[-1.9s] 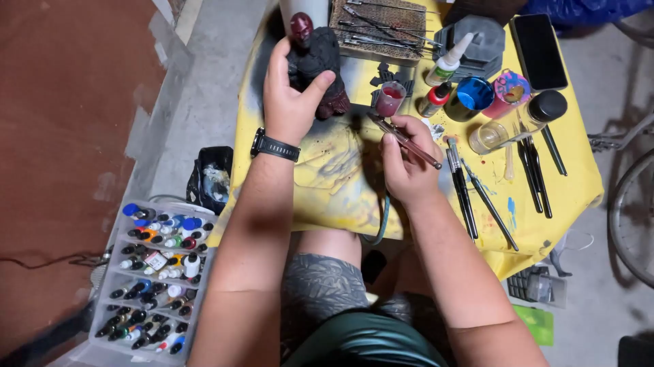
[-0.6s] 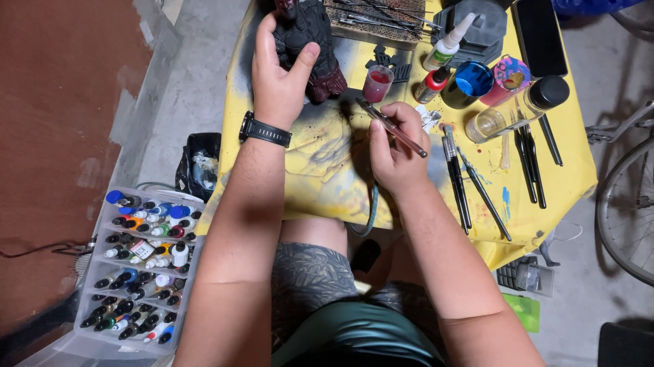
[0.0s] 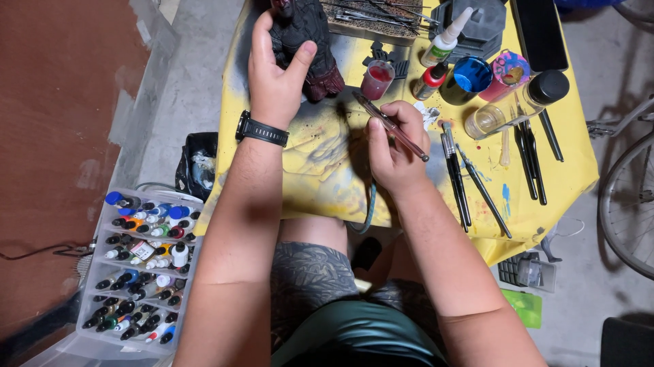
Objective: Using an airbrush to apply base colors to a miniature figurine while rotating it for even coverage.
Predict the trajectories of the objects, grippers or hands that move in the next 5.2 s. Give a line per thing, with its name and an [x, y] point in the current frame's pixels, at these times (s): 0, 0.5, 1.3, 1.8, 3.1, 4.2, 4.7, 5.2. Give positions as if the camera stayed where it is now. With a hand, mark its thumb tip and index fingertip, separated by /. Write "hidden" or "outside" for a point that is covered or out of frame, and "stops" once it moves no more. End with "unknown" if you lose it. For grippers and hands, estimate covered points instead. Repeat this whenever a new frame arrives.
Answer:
right hand: [377, 122]/[388, 109] [378, 119]/[387, 107] [378, 121]/[389, 109] [372, 124]/[379, 113] [366, 125]/[372, 116] [367, 126]/[376, 114] [367, 126]/[374, 113] [370, 123]/[377, 106]

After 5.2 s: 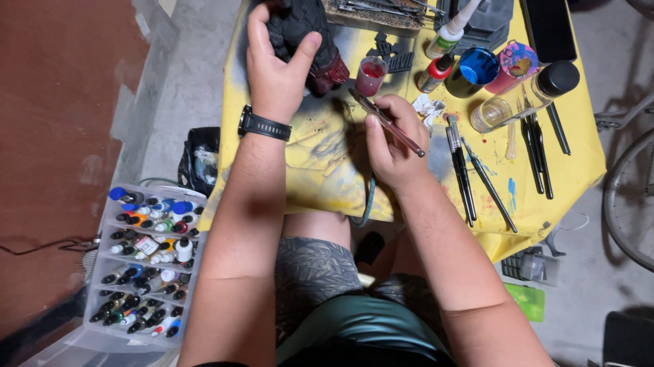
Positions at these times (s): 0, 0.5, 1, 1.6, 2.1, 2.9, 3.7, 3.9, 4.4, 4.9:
red airbrush with paint cup: [381, 117] [391, 113] [392, 113] [387, 113] [385, 112] [387, 111] [388, 111] [386, 112] [406, 108] [406, 109]
left hand: [313, 35]/[275, 5] [315, 35]/[279, 18] [316, 37]/outside [319, 40]/[282, 11] [319, 39]/[280, 7] [317, 37]/[278, 4] [315, 36]/[278, 5] [316, 37]/[279, 8] [299, 31]/outside [313, 45]/[280, 3]
right hand: [373, 117]/[380, 101] [382, 113]/[386, 96] [383, 109]/[391, 98] [378, 113]/[385, 100] [377, 113]/[385, 100] [377, 113]/[384, 103] [379, 111]/[386, 101] [377, 113]/[384, 101] [397, 104]/[405, 86] [399, 103]/[405, 86]

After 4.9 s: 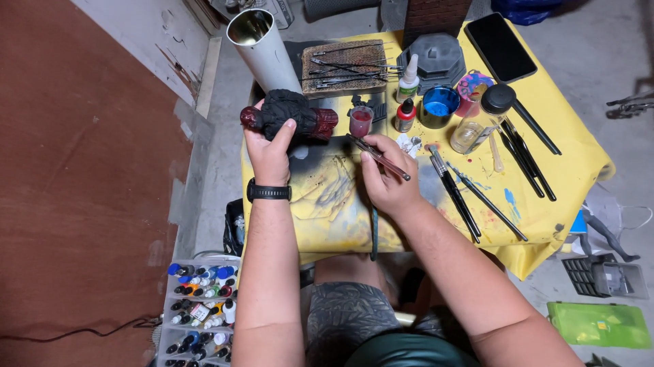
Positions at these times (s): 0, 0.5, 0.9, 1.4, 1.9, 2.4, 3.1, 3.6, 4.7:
right hand: [366, 150]/[366, 136] [362, 154]/[365, 144] [365, 151]/[367, 134] [358, 154]/[358, 139] stops

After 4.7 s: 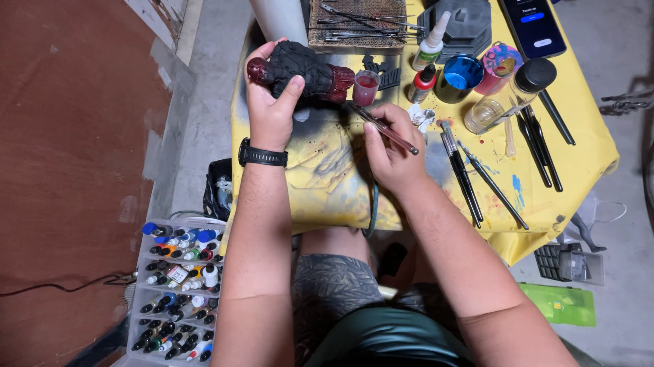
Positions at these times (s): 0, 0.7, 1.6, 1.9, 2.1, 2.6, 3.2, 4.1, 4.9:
red airbrush with paint cup: [380, 125] [382, 126] [374, 132] [377, 128] [380, 125] [401, 122] stops
left hand: [299, 77]/[273, 47] [292, 73]/[266, 50] [297, 71]/[267, 51] [297, 71]/[266, 51] [294, 71]/[265, 51] [283, 76]/[255, 46] [295, 84]/[268, 52] [302, 90]/[278, 56] [295, 89]/[266, 52]
right hand: [369, 126]/[376, 114] [371, 126]/[377, 115] [364, 130]/[369, 120] [366, 127]/[372, 115] [370, 125]/[375, 114] [390, 121]/[397, 99] [386, 122]/[394, 109] [387, 120]/[394, 110] [395, 116]/[398, 99]

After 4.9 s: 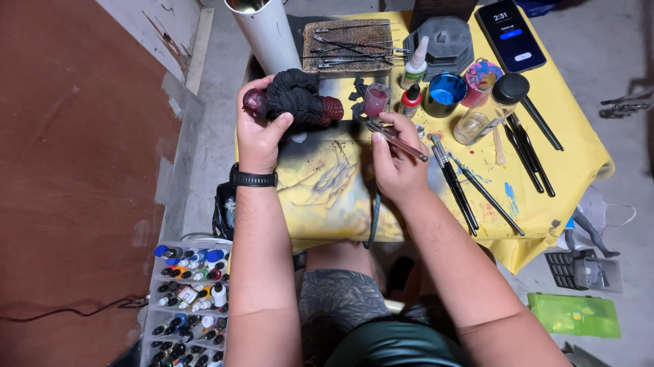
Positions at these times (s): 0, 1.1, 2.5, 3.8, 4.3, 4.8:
black and dark red figurine: [294, 100] [277, 111] outside [293, 104] [296, 119] [295, 116]
red airbrush with paint cup: [389, 136] [388, 137] [381, 134] [389, 163] [391, 209] [387, 211]
left hand: [290, 112]/[261, 81] [286, 105]/[259, 79] outside [285, 106]/[270, 67] [292, 127]/[285, 90] [291, 125]/[283, 86]
right hand: [382, 132]/[384, 116] [378, 135]/[379, 119] [374, 138]/[369, 121] [380, 159]/[382, 144] [377, 204]/[370, 195] [372, 207]/[367, 194]

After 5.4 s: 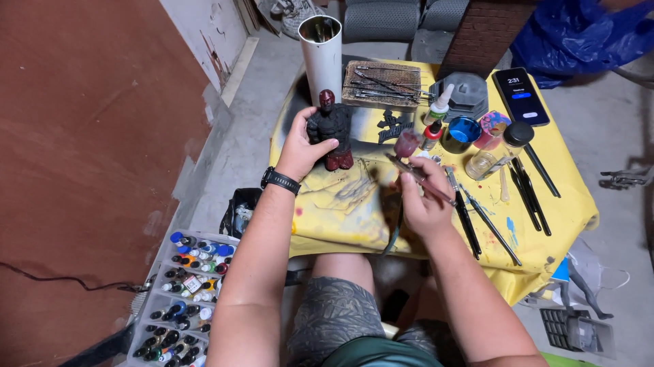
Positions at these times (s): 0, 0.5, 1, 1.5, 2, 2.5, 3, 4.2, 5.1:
black and dark red figurine: [331, 128] [343, 145] [340, 142] [340, 135] stops
red airbrush with paint cup: [416, 175] [417, 143] [416, 146] [425, 154] [415, 153] [404, 157] [412, 154] [409, 154] [406, 153]
left hand: [334, 142]/[315, 107] [342, 159]/[332, 126] [341, 157]/[326, 120] [351, 153]/[330, 119] stops
right hand: [407, 172]/[411, 159] [407, 139]/[413, 127] [410, 142]/[414, 131] [416, 148]/[421, 134] [405, 150]/[411, 137] [395, 150]/[402, 139] [400, 151]/[406, 141] [398, 149]/[405, 139] [396, 147]/[403, 138]

